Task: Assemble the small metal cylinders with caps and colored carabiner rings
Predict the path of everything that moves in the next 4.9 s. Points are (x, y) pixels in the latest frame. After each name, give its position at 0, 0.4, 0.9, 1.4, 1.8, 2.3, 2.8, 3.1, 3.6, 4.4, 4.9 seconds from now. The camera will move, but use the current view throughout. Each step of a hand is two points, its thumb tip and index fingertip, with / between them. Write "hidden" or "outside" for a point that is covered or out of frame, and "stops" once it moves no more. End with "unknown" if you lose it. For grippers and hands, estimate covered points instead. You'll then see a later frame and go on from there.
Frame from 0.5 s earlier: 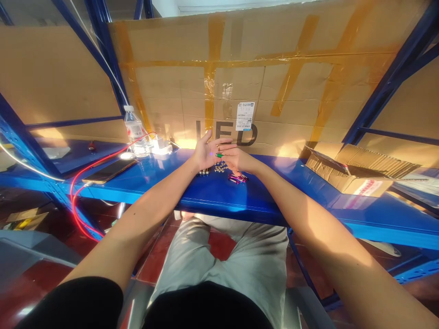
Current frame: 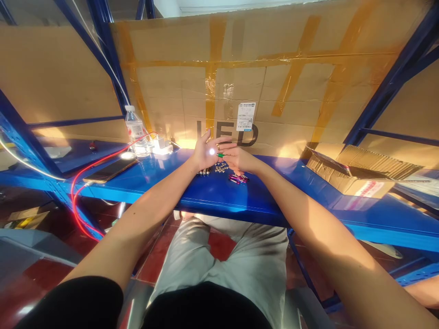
left hand: (210, 129)/(231, 138) (209, 129)/(232, 137) (210, 130)/(232, 138) (210, 130)/(232, 137) (211, 130)/(232, 137) (211, 129)/(232, 138) (212, 128)/(233, 139) (212, 130)/(233, 138) (211, 127)/(233, 140) (224, 140)/(227, 145) (219, 152)/(219, 152)
right hand: (219, 159)/(219, 160) (218, 159)/(220, 164) (217, 159)/(222, 164) (218, 159)/(225, 164) (219, 160)/(225, 164) (218, 159)/(221, 162) (221, 161)/(223, 165) (223, 161)/(224, 165) (224, 161)/(225, 165) (227, 158)/(226, 158) (233, 155)/(233, 157)

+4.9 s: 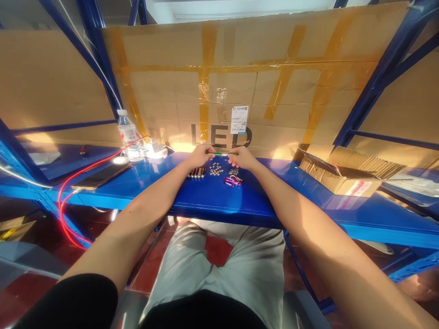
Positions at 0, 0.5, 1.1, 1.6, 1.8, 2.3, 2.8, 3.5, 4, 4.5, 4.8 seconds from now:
black metal cylinder: (204, 172) (204, 172) (204, 172) (204, 172) (204, 172) (204, 171) (222, 146) (233, 152) (232, 155) stops
left hand: (215, 156)/(214, 155) (212, 160)/(209, 156) (201, 149)/(199, 149) (201, 169)/(204, 166) (203, 175)/(208, 165) (206, 179)/(208, 172) (227, 154)/(226, 142) (213, 161)/(221, 161) (212, 166)/(219, 168) (210, 167)/(214, 167) (208, 167)/(213, 168)
right hand: (228, 158)/(229, 160) (240, 162)/(238, 164) (243, 167)/(241, 172) stops

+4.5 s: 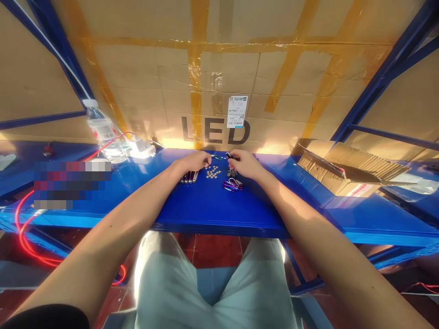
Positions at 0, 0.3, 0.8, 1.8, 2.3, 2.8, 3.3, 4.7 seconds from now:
left hand: (204, 166)/(208, 166) (203, 167)/(207, 167) (204, 166)/(207, 167) (225, 157)/(228, 158) (226, 157)/(230, 158) (227, 158)/(230, 159) (227, 160)/(228, 159) (194, 165)/(203, 165)

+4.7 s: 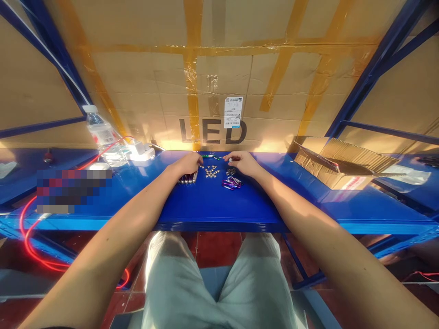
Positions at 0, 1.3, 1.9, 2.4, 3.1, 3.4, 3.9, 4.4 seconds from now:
left hand: (194, 166)/(203, 165) (223, 160)/(228, 158) (222, 160)/(228, 159) (219, 163)/(227, 162) (201, 166)/(204, 167) (202, 168)/(203, 168) (200, 168)/(203, 169) (220, 160)/(225, 157)

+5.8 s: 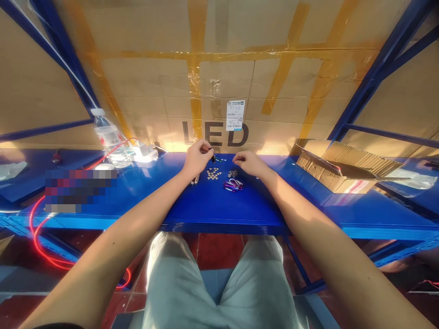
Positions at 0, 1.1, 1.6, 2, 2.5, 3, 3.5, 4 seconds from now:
black metal cylinder: (212, 156) (218, 157) (221, 157) (222, 160) stops
small metal end cap: hidden (226, 156) (226, 157) (225, 160) (227, 164) (233, 164) (229, 160) (228, 160)
left hand: (212, 151)/(210, 150) (220, 160)/(223, 159) (222, 161)/(223, 162) (222, 157)/(220, 167) (224, 164)/(223, 168) (221, 164)/(227, 168) (225, 161)/(226, 164) (224, 161)/(226, 166)
right hand: (233, 164)/(232, 164) (226, 156)/(229, 156) (225, 158)/(227, 157) (229, 159)/(225, 163) (230, 164)/(232, 170) (231, 167)/(236, 162) (230, 164)/(234, 162) (230, 161)/(232, 165)

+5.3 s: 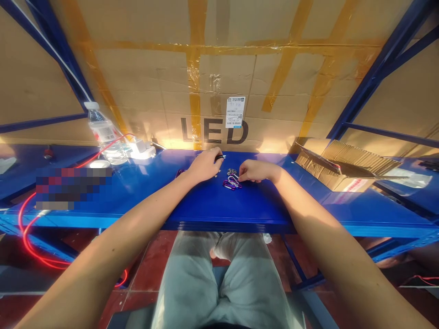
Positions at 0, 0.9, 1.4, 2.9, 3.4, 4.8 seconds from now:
colored carabiner ring: hidden (238, 178) (234, 158) (231, 164) (230, 158) hidden
left hand: (221, 158)/(222, 159) (223, 162)/(227, 161) (222, 161)/(225, 161) (232, 170)/(228, 164) (223, 160)/(221, 161) (214, 137)/(225, 143)
right hand: (238, 183)/(243, 181) (238, 180)/(244, 178) (233, 159)/(232, 158) (233, 162)/(234, 165) (228, 159)/(231, 161) (225, 160)/(222, 158)

